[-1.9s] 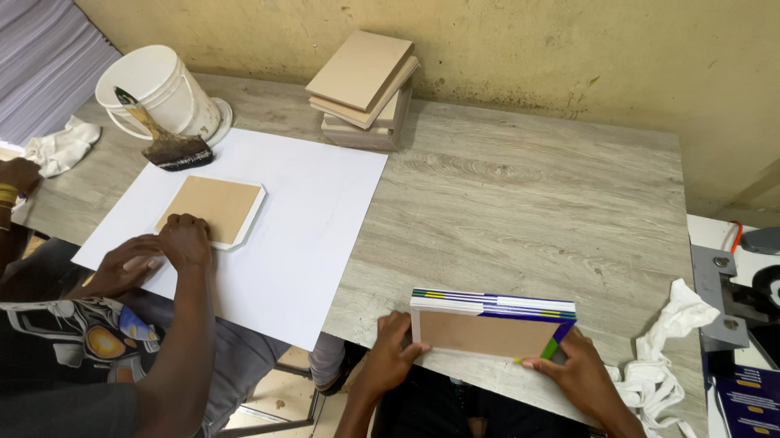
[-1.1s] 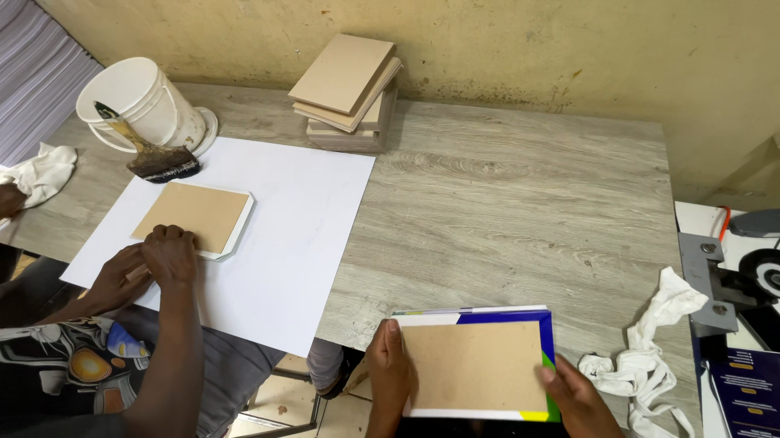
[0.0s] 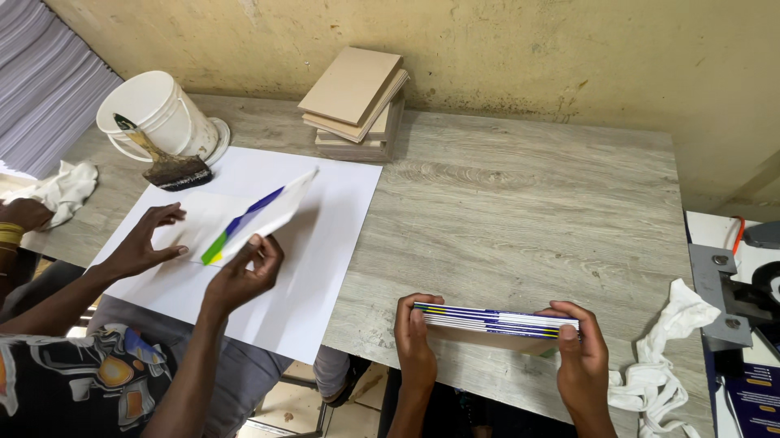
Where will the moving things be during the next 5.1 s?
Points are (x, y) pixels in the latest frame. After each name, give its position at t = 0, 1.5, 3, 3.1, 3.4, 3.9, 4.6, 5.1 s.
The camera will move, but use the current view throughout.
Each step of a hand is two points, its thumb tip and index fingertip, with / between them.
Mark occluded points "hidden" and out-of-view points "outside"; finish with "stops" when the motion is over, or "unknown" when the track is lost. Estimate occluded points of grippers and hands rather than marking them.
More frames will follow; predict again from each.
stack of boards with colourful paper edges: (494, 328) (505, 335) (507, 342) (517, 344) (537, 342) (563, 222) (564, 210) (563, 214)
single brown board with paper cover: (258, 219) (258, 219) (258, 219) (258, 219) (258, 219) (258, 219) (258, 219) (397, 219)
left hand: (415, 310)/(435, 302) (540, 351)/(497, 339) (447, 323)/(460, 314) (474, 347)/(476, 326) (501, 391)/(504, 373) (393, 322)/(411, 316) (360, 301)/(373, 297) (355, 259)/(366, 260)
right hand: (568, 325)/(553, 306) (544, 364)/(551, 372) (555, 395)/(547, 377) (567, 395)/(559, 379) (582, 394)/(576, 382) (575, 268)/(575, 253) (541, 250)/(533, 259) (544, 268)/(549, 266)

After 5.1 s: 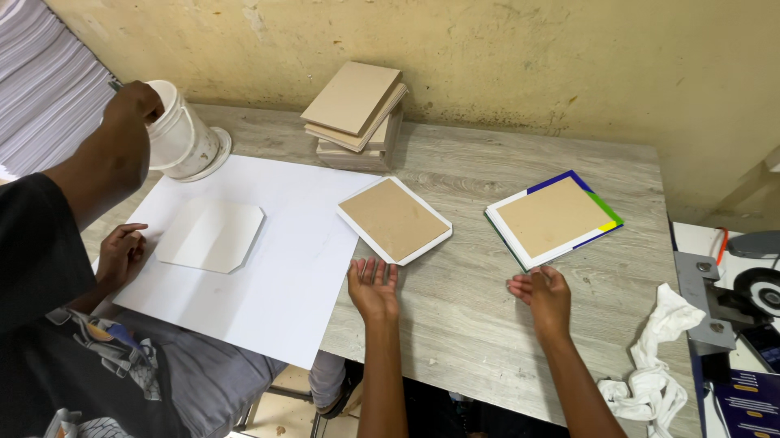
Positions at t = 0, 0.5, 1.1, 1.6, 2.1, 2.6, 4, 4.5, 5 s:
single brown board with paper cover: (394, 220) (395, 226) (490, 390) (488, 382) (487, 350) (492, 354) (480, 369) stops
long white rag: (651, 363) (651, 363) (651, 363) (651, 363) (651, 363) (651, 363) (575, 303) (581, 309) (585, 315)
left hand: (352, 261)/(363, 262) (378, 244)/(376, 233) (460, 341)/(486, 344) (444, 345)/(445, 335) (453, 303)/(456, 290) (474, 320)/(457, 289) (491, 363)/(500, 337) (492, 354)/(497, 323) (501, 358)/(493, 319)
right hand: (534, 270)/(540, 269) (524, 289)/(523, 274) (505, 372)/(499, 341) (538, 367)/(533, 342) (535, 336)/(529, 305) (540, 333)/(528, 327) (515, 341)/(509, 350) (545, 355)/(537, 364) (556, 373)/(529, 357)

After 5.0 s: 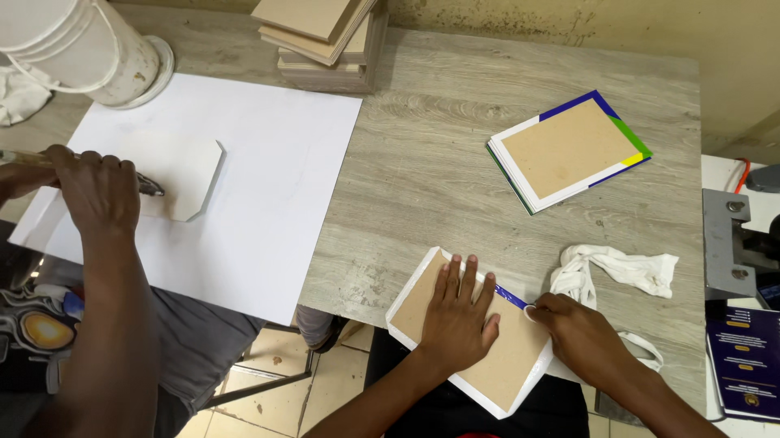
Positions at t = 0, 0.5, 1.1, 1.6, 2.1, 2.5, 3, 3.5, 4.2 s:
single brown board with paper cover: (475, 332) (476, 331) (479, 326) (481, 331) (477, 332) (472, 328) (490, 338) (483, 334) (482, 301)
long white rag: (602, 274) (597, 273) (562, 236) (538, 231) (606, 264) (669, 258) (654, 270) stops
left hand: (498, 316)/(493, 275) (502, 321)/(480, 266) (491, 313)/(469, 275) (474, 299)/(468, 289) (464, 309)/(467, 294) (431, 351)/(418, 345) (454, 323)/(462, 298) (472, 291)/(482, 273) (438, 260)/(441, 242)
right hand: (555, 328)/(527, 311) (519, 301)/(510, 299) (471, 265)/(479, 275) (455, 250)/(443, 254) (569, 326)/(567, 336) (588, 297)/(597, 286) (508, 333)/(506, 311) (515, 309)/(505, 276) (519, 283)/(519, 255)

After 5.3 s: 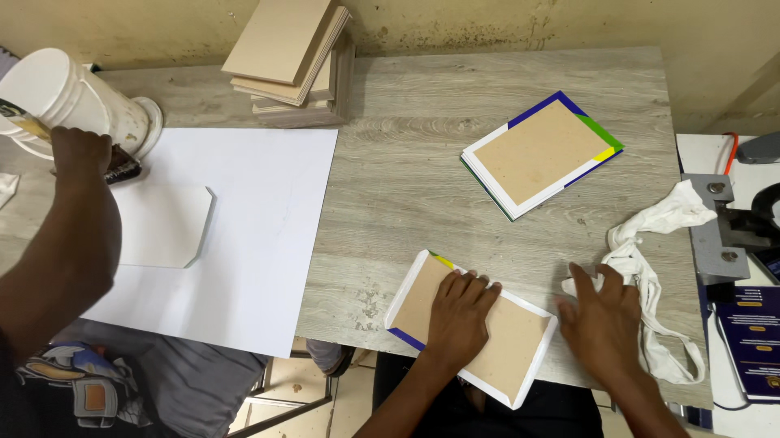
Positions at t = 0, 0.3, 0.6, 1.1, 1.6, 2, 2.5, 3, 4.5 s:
single brown board with paper cover: (472, 328) (471, 331) (470, 328) (467, 329) (472, 326) (471, 324) (468, 328) (471, 328) (485, 380)
long white rag: (636, 258) (561, 252) (569, 250) (574, 247) (567, 240) (505, 229) (594, 254) (514, 235) (630, 286)
left hand: (477, 305)/(497, 284) (473, 302)/(490, 296) (468, 304)/(483, 299) (476, 305)/(476, 269) (471, 298)/(458, 273) (446, 295)/(453, 281) (453, 298)/(457, 286) (451, 296)/(455, 289) (379, 334)/(404, 309)
right hand: (565, 306)/(576, 264) (495, 286)/(488, 279) (536, 309)/(540, 315) (544, 311)/(545, 319) (529, 303)/(535, 309) (438, 254)/(434, 259) (548, 314)/(542, 317) (445, 263)/(446, 263) (461, 309)/(494, 332)

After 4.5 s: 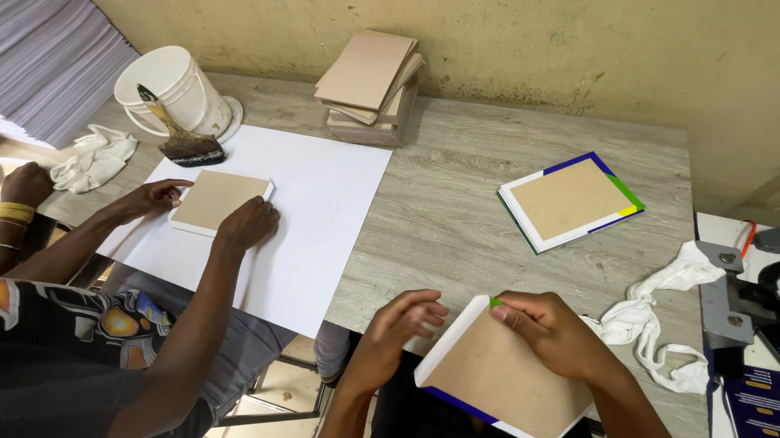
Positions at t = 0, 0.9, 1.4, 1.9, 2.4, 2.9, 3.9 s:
single brown board with paper cover: (506, 371) (553, 391) (543, 409) (506, 383) (496, 347) (469, 376) (445, 386)
left hand: (424, 309)/(443, 299) (497, 338)/(505, 325) (480, 348)/(480, 371) (396, 345)/(457, 332) (466, 336)/(474, 347) (491, 348)/(486, 340) (445, 315)/(442, 335)
right hand: (493, 307)/(519, 332) (503, 338)/(499, 345) (489, 360)/(517, 376) (547, 294)/(524, 291) (503, 334)/(502, 271) (495, 341)/(493, 347) (479, 345)/(462, 311)

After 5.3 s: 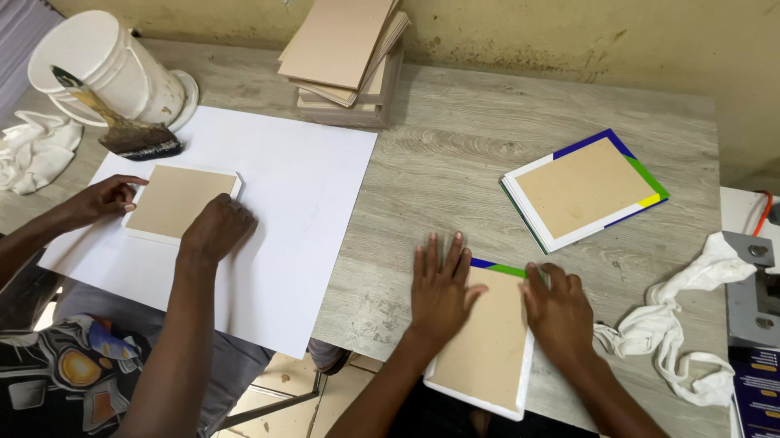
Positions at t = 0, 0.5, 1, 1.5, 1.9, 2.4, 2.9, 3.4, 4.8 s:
single brown board with paper cover: (484, 337) (492, 337) (450, 339) (445, 335) (447, 336) (447, 340) (440, 345) (501, 408) (537, 437)
long white rag: (661, 319) (661, 319) (668, 312) (556, 291) (541, 262) (624, 323) (646, 360) stops
left hand: (487, 288)/(469, 247) (503, 299)/(505, 264) (481, 321)/(499, 305) (466, 314)/(479, 308) (461, 316)/(480, 307) (466, 340)/(472, 314) (407, 388)/(398, 372) (425, 399)/(425, 372) (459, 373)/(462, 388)
right hand: (525, 289)/(531, 266) (509, 302)/(525, 280) (593, 336)/(588, 324) (515, 336)/(520, 347) (486, 272)/(470, 272) (571, 361)/(571, 362) (485, 369)/(475, 358) (437, 357)/(450, 373) (470, 388)/(480, 397)

